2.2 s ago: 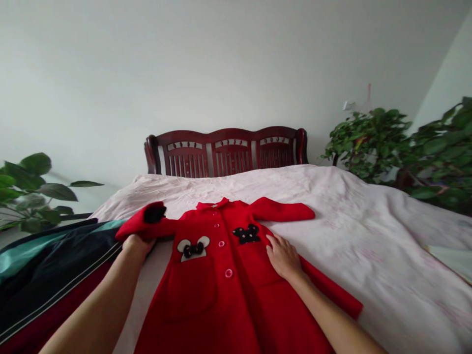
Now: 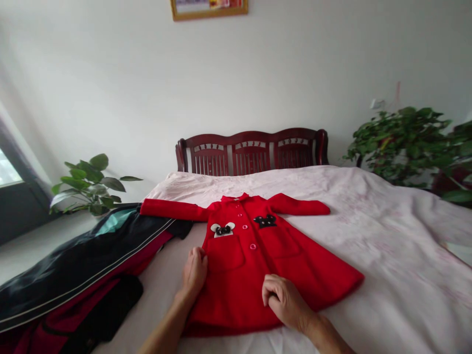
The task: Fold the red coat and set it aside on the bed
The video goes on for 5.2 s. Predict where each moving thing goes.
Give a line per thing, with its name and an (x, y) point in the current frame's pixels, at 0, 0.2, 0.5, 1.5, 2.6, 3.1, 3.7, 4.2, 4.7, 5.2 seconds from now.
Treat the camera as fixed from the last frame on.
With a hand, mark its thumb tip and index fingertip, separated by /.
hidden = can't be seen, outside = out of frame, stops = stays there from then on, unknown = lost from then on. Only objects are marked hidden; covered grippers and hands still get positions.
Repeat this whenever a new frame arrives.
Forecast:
left hand: (204, 255)/(206, 254) (204, 251)/(204, 248) (200, 248)/(203, 253) (214, 239)/(214, 242) (231, 292)/(233, 267) (230, 293)/(233, 269) (282, 306)/(276, 276) (280, 307)/(278, 277) (279, 305)/(277, 277) (275, 303)/(278, 278)
right hand: (275, 301)/(269, 307) (275, 299)/(269, 305) (275, 299)/(269, 304) (275, 297)/(268, 302) (294, 268)/(299, 252) (303, 265)/(309, 251) (262, 245)/(261, 242) (278, 242)/(276, 244) unknown

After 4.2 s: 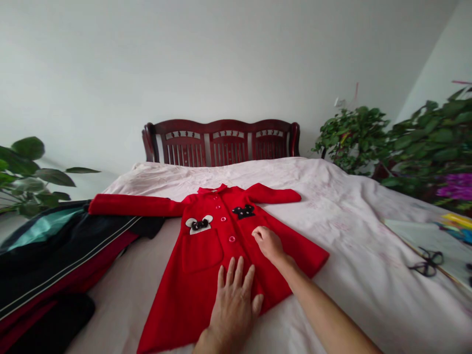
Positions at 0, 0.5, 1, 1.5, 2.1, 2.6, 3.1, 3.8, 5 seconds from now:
left hand: (257, 296)/(255, 266) (256, 294)/(254, 267) (253, 293)/(255, 267) (252, 294)/(254, 267) (257, 293)/(255, 268) (256, 293)/(256, 269) (257, 293)/(257, 275) (256, 293)/(257, 274) (241, 305)/(244, 280)

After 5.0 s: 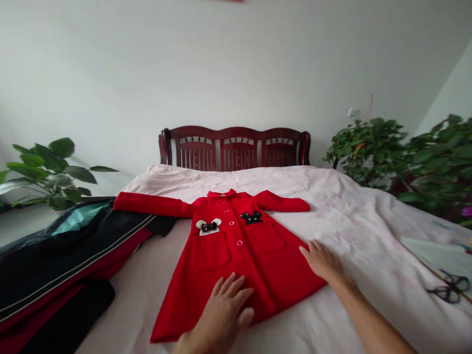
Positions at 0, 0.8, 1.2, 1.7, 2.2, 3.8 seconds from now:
left hand: (247, 308)/(250, 284) (175, 275)/(178, 257) (223, 253)/(224, 236) (198, 210)/(199, 206) (174, 210)/(170, 214) (202, 179)/(200, 173)
right hand: (304, 247)/(310, 242) (308, 255)/(309, 257) (256, 241)/(255, 228) (266, 237)/(266, 226) stops

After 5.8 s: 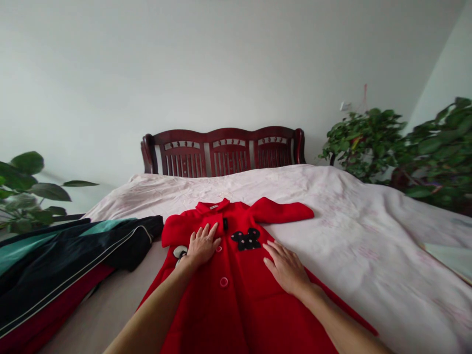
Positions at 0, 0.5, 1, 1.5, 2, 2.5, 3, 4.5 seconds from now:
left hand: (220, 240)/(218, 224) (219, 239)/(216, 223) (219, 239)/(216, 224) (210, 240)/(215, 229) (190, 240)/(194, 228) stops

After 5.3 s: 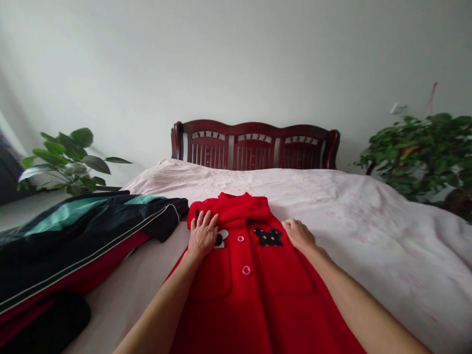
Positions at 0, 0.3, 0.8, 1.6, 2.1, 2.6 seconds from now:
red coat: (248, 265) (248, 265) (248, 265) (250, 281) (249, 275) (251, 281)
left hand: (216, 226)/(217, 215) (218, 236)/(218, 220) (185, 279)/(190, 257) (131, 337)/(152, 298) (125, 314)/(146, 296) (147, 310)/(159, 282)
right hand: (284, 224)/(285, 224) (298, 253)/(298, 241) (326, 286)/(324, 268) (362, 292)/(351, 298) (355, 311)/(335, 280) (361, 307)/(331, 278)

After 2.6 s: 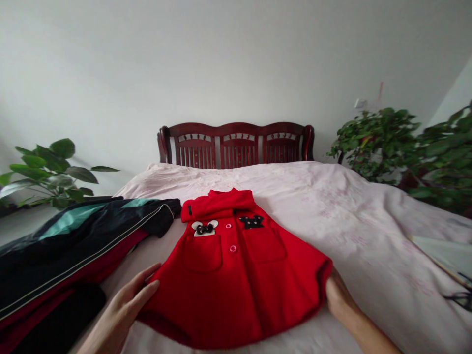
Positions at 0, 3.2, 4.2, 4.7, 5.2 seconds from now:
red coat: (235, 254) (230, 217) (230, 241) stops
left hand: (155, 277)/(162, 263) (186, 225)/(186, 222) (210, 245)/(215, 229) (198, 260)/(206, 258) (195, 259)/(202, 257)

